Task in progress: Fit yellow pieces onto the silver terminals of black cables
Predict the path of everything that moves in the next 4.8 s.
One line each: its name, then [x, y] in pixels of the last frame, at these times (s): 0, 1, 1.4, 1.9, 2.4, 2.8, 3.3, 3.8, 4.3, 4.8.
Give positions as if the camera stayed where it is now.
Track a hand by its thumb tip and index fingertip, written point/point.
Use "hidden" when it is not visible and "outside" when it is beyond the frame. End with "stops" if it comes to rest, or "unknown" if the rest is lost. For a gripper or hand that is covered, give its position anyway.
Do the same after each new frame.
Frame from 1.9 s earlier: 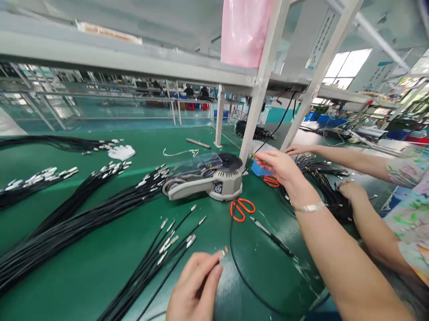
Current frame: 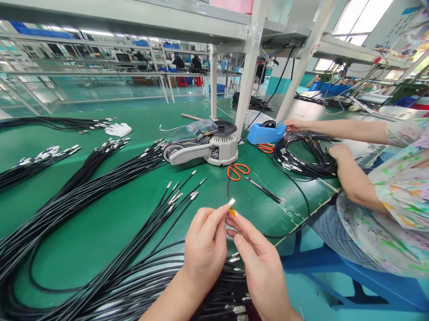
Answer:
black cable with silver terminal: [225, 211] [225, 209] [227, 211] [230, 215] [233, 220] [241, 222] [254, 225] [259, 226] stops
small yellow tape piece: [233, 212] [230, 208] [231, 209] [233, 211] [237, 219] [249, 217] [259, 222] [263, 224] stops
left hand: [222, 218]/[231, 206] [225, 214]/[228, 213] [229, 212]/[228, 219] [234, 216]/[232, 228] [237, 227]/[234, 236] [245, 227]/[244, 224] [258, 226]/[253, 242] [264, 226]/[259, 243] [266, 229]/[262, 244] [269, 232]/[262, 245]
right hand: [238, 235]/[231, 216] [236, 213]/[233, 215] [237, 211]/[233, 215] [239, 212]/[237, 218] [245, 217]/[236, 218] [254, 214]/[254, 218] [263, 219]/[265, 225] [268, 221]/[269, 227] stops

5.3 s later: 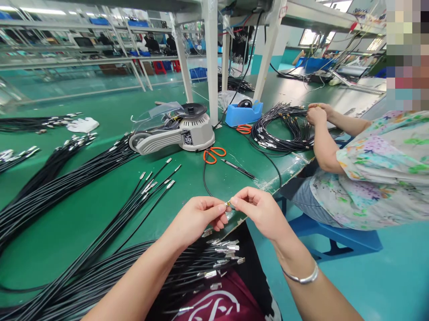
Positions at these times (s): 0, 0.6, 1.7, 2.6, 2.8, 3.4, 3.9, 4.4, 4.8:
black cable with silver terminal: [225, 206] [227, 208] [224, 206] [226, 200] [227, 201] [221, 207] [224, 203] [232, 202] [221, 216]
small yellow tape piece: [229, 203] [231, 206] hidden [235, 192] [235, 195] [226, 202] [230, 197] [236, 199] [240, 202]
left hand: [232, 207]/[229, 219] [230, 208]/[227, 223] [228, 207]/[226, 219] [228, 206]/[229, 217] [229, 205]/[226, 226] [222, 210]/[227, 227] [226, 209]/[228, 224] [236, 205]/[237, 211] [200, 206]/[205, 205]
right hand: [231, 200]/[234, 206] [233, 204]/[234, 209] [230, 204]/[230, 208] [240, 188]/[233, 191] [239, 194]/[231, 189] [228, 198]/[223, 203] [236, 189]/[234, 195] [239, 195]/[241, 202] [242, 198]/[244, 204]

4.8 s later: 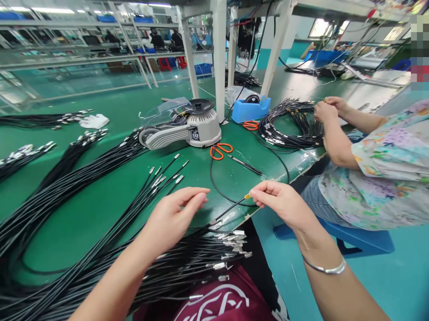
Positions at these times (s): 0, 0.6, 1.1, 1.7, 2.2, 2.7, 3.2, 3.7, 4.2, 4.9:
black cable with silver terminal: [229, 210] [236, 211] [247, 202] [248, 202] [249, 202] [250, 206] [252, 207] [252, 205] [251, 211] [178, 189]
left hand: [209, 199]/[213, 198] [228, 215]/[228, 222] [249, 203]/[247, 212] [252, 203]/[249, 211] [252, 203]/[250, 212] [256, 207]/[248, 223] [258, 209]/[248, 223] [258, 206]/[251, 220] [252, 213]/[254, 226] [181, 187]/[184, 190]
right hand: [250, 192]/[252, 198] [255, 200]/[258, 204] [257, 196]/[258, 201] [256, 195]/[259, 201] [256, 200]/[259, 206] [257, 203]/[259, 209] [257, 206]/[259, 212] [259, 203]/[257, 205] [254, 206]/[257, 215] [260, 197]/[255, 198]

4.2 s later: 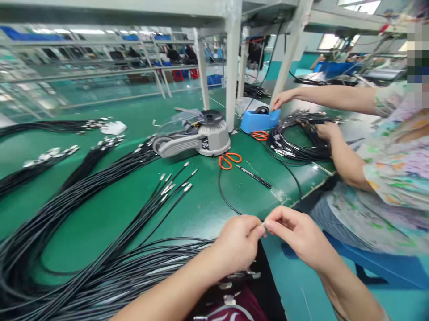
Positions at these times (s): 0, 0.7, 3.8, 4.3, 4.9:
black cable with silver terminal: [261, 226] [187, 197] hidden hidden hidden
left hand: [262, 228]/[264, 243] [191, 195]/[193, 199] unknown
right hand: [265, 221]/[267, 231] [270, 211]/[264, 211] [194, 124]/[193, 128] [191, 126]/[192, 129] [209, 111]/[204, 106]

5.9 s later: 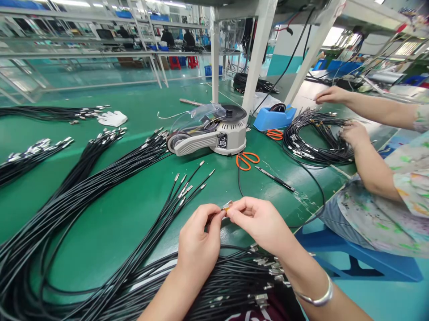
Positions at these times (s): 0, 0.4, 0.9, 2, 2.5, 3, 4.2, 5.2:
black cable with silver terminal: [222, 210] [222, 210] [225, 209] [216, 207] [217, 209] [218, 211] [222, 241] [230, 232]
small yellow tape piece: [226, 210] [226, 208] [228, 206] [221, 205] [221, 206] [221, 208] [227, 235] [241, 223]
left hand: [221, 215]/[223, 215] [218, 215]/[225, 218] [219, 216]/[229, 213] [215, 211]/[219, 208] [217, 210]/[219, 216] [219, 210]/[221, 221] [227, 237]/[218, 261] [226, 220]/[233, 219]
right hand: [228, 213]/[229, 218] [227, 211]/[229, 216] [229, 212]/[229, 216] [225, 212]/[225, 208] [225, 210]/[225, 213] [225, 210]/[224, 213] [232, 232]/[231, 236] [246, 221]/[246, 225]

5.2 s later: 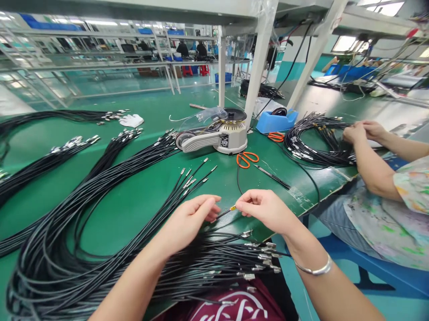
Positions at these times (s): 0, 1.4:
black cable with silver terminal: [223, 214] [234, 218]
small yellow tape piece: [233, 208] [240, 215]
left hand: [219, 201]/[226, 204] [239, 221]/[235, 230]

